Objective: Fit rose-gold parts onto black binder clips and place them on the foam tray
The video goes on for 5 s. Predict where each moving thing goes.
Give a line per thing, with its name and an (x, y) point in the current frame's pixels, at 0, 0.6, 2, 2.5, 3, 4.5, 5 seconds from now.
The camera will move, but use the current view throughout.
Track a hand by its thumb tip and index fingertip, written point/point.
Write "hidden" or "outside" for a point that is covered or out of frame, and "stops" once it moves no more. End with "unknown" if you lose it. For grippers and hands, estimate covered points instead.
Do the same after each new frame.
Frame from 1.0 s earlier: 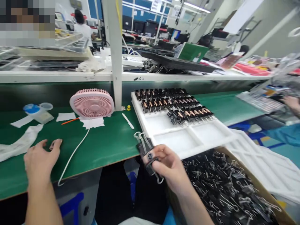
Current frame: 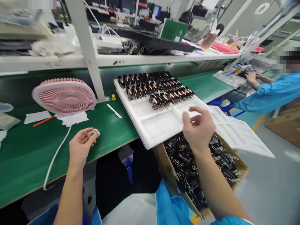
rose-gold part: (94, 133) (101, 134) (95, 139) (96, 138) (94, 138) (91, 142) (91, 137)
black binder clip: hidden hidden hidden hidden (133, 192) (102, 139) (97, 141)
left hand: (99, 134)/(94, 130) (100, 135)/(98, 130) (99, 139)/(99, 135) (99, 139)/(100, 134) (98, 138)/(95, 134) (97, 140)/(96, 136) unknown
right hand: (184, 114)/(188, 110) (177, 140)/(179, 140) (184, 138)/(184, 140) unknown

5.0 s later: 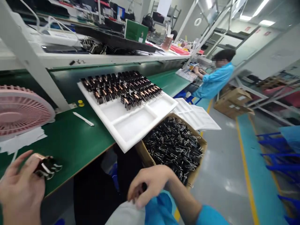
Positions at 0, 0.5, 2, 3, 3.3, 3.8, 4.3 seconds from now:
rose-gold part: (50, 159) (42, 156) (49, 164) (61, 165) (63, 164) (59, 161) (65, 164)
black binder clip: (61, 161) (47, 169) (51, 174) (57, 175) (56, 175) (57, 171) (57, 172)
black binder clip: hidden hidden (125, 197) (69, 156) (67, 155) (76, 149) (74, 155)
right hand: (134, 201)/(125, 196) (150, 144)/(148, 142) (118, 182)/(125, 189) (65, 150)/(69, 152) (65, 158)/(72, 152) (76, 141)/(80, 148) (73, 147)/(78, 152)

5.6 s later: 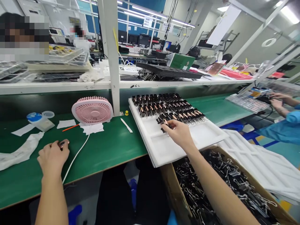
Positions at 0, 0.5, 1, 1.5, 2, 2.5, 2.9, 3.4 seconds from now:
rose-gold part: (165, 124) (159, 120) stops
rose-gold part: (63, 143) (61, 143) (115, 142) (113, 143) (110, 144) (106, 147) (103, 148) (105, 150)
black binder clip: hidden hidden hidden hidden hidden (149, 201) (119, 152) (116, 148)
left hand: (68, 141)/(58, 140) (67, 140)/(57, 142) (116, 146)/(111, 140) (114, 145)/(111, 141) (113, 146)/(111, 143) (111, 148)/(109, 144) stops
right hand: (162, 125)/(165, 128) (159, 122)/(161, 124) (209, 154)/(207, 156) (179, 166)/(181, 166) (189, 162)/(185, 166) (156, 199)/(147, 194) (126, 145)/(120, 150) (122, 146)/(116, 146)

